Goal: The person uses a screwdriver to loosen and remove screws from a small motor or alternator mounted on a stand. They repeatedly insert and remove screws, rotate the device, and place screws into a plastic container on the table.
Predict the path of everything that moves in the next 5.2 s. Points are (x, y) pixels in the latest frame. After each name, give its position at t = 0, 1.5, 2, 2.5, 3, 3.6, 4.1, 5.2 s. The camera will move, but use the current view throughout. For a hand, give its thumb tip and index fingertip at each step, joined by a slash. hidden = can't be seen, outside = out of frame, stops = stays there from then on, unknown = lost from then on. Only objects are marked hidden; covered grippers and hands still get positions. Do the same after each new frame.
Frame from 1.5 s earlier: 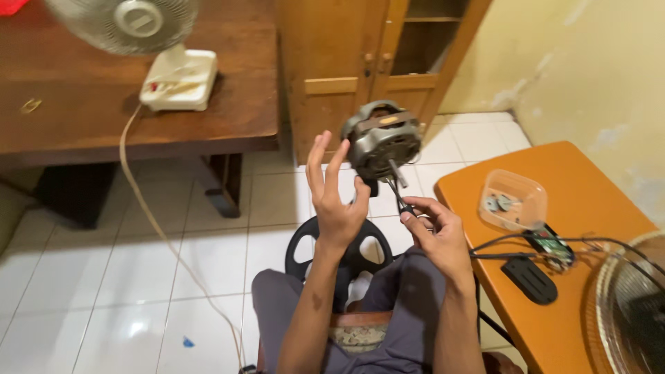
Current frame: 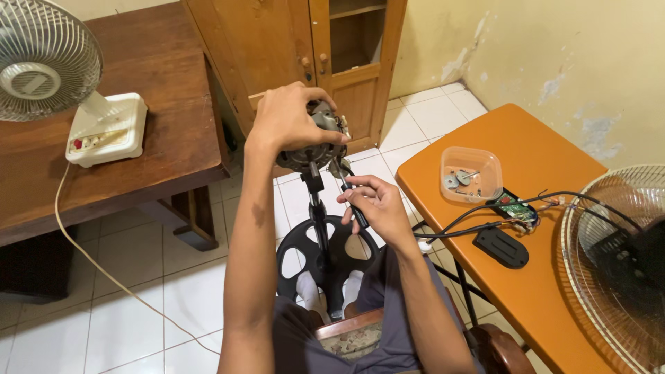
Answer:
black-handled screwdriver: (353, 204) (354, 190) (361, 190) (364, 178) (365, 172) (365, 175) (367, 174) (366, 181)
left hand: (342, 142)/(329, 113) (345, 117)/(326, 100) (326, 147)/(319, 105) (316, 153)/(313, 109) (321, 158)/(317, 111) (319, 160)/(316, 112) (327, 167)/(285, 133) (342, 179)/(332, 160)
right hand: (350, 193)/(346, 182) (352, 178)/(344, 172) (357, 175)/(349, 169) (360, 171)/(353, 165) (362, 168)/(359, 167) (356, 174)/(361, 162) (360, 178)/(357, 158) (356, 182)/(360, 170)

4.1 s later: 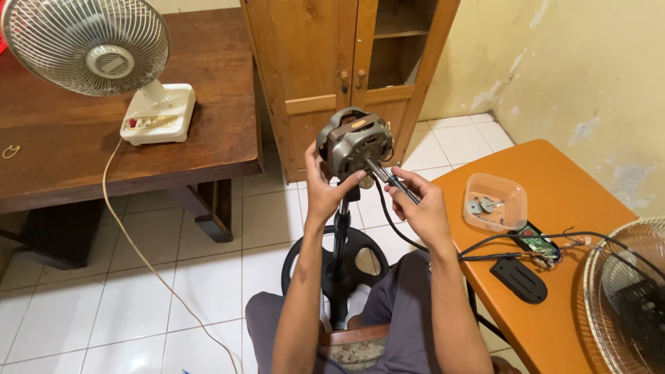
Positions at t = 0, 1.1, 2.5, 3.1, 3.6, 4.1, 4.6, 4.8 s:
black-handled screwdriver: (400, 186) (398, 192) (381, 216) (378, 212) (386, 208) stops
left hand: (363, 173)/(328, 137) (374, 188)/(366, 168) (359, 181)/(351, 157) (358, 185)/(348, 156) (361, 188)/(355, 162) stops
right hand: (393, 189)/(392, 170) (389, 192)/(394, 181) (380, 216)/(380, 199) (376, 211)/(378, 195) (385, 211)/(387, 194) (385, 208)/(385, 191) (384, 207)/(384, 191) (390, 204)/(383, 192)

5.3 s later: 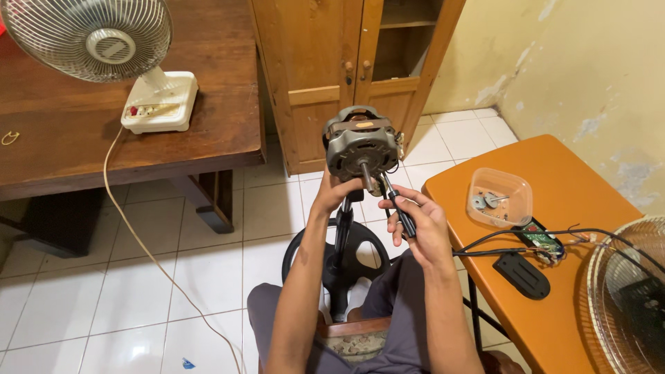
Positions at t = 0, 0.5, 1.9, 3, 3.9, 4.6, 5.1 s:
grey metal fan motor: (361, 143) (361, 143) (356, 139) (359, 144) (359, 141) (359, 142) (352, 133)
black-handled screwdriver: (399, 206) (394, 208) (402, 204) (400, 195) (399, 191) (394, 194) (388, 194)
left hand: (367, 183)/(362, 155) (365, 182)/(358, 151) (359, 176)/(350, 147) (369, 182)/(358, 150) (366, 180)/(361, 151) (360, 178)/(330, 160) (385, 188)/(381, 188)
right hand: (401, 198)/(392, 189) (397, 201)/(388, 191) (396, 208)/(400, 191) (391, 194)/(385, 198) (400, 191)/(397, 175) (399, 197)/(395, 182) (379, 195)/(402, 167)

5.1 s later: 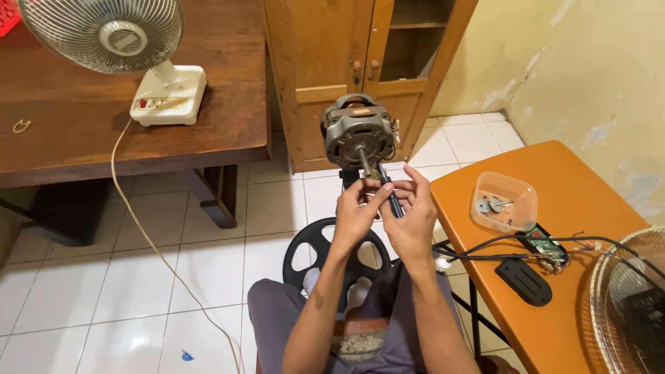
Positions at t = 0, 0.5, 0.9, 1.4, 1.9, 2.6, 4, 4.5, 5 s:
black-handled screwdriver: (391, 193) (383, 197) (378, 197) (362, 202) (356, 188) (357, 188) (337, 187) stops
left hand: (388, 187)/(384, 187) (377, 182)/(381, 184) (374, 183)/(379, 189) (362, 187)/(370, 195) (365, 183)/(364, 179) (363, 186)/(360, 181) (344, 192)/(332, 180) (336, 190)/(332, 178) (342, 193)/(332, 178)
right hand: (382, 194)/(406, 167) (403, 166)/(407, 148) (376, 167)/(385, 117) (382, 167)/(392, 125) (381, 170)/(385, 159) (388, 158)/(382, 158) (372, 171)/(376, 163) (378, 168)/(376, 164) (390, 176)/(378, 165)

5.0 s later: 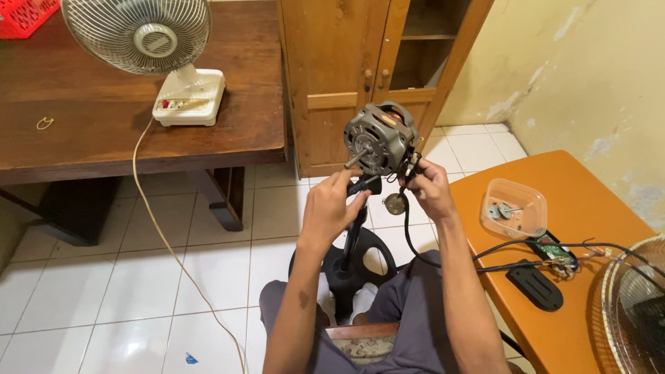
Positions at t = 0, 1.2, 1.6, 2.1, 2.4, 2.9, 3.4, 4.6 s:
black-handled screwdriver: (356, 187) (355, 190) (351, 184) (349, 183) (349, 187) (351, 188) (349, 183) (370, 187)
right hand: (411, 178)/(399, 166) (406, 172)/(401, 165) (402, 174)/(398, 168) (401, 173)/(397, 169) (403, 174)/(398, 168) (403, 173)/(400, 169) (404, 171)/(399, 168) (414, 161)/(406, 159)

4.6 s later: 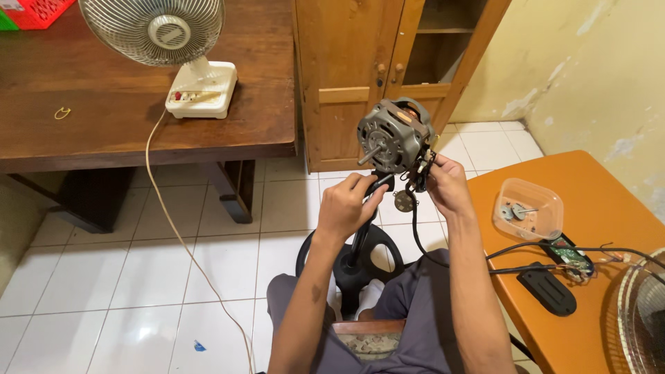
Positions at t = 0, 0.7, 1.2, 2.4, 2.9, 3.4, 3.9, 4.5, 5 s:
black-handled screwdriver: (378, 184) (378, 183) (382, 183) (338, 172) (348, 166) stops
left hand: (384, 188)/(375, 179) (390, 187)/(387, 178) (390, 191)/(389, 176) (362, 166)/(355, 157) (380, 164)/(359, 137) (389, 171)/(354, 147) (394, 174)/(362, 149) stops
right hand: (424, 159)/(416, 156) (429, 157)/(416, 155) (425, 165)/(413, 159) (403, 190)/(400, 184) (408, 195)/(400, 191) (406, 179)/(409, 175) (417, 173)/(420, 171) (415, 173)/(418, 169) (412, 170)/(416, 166)

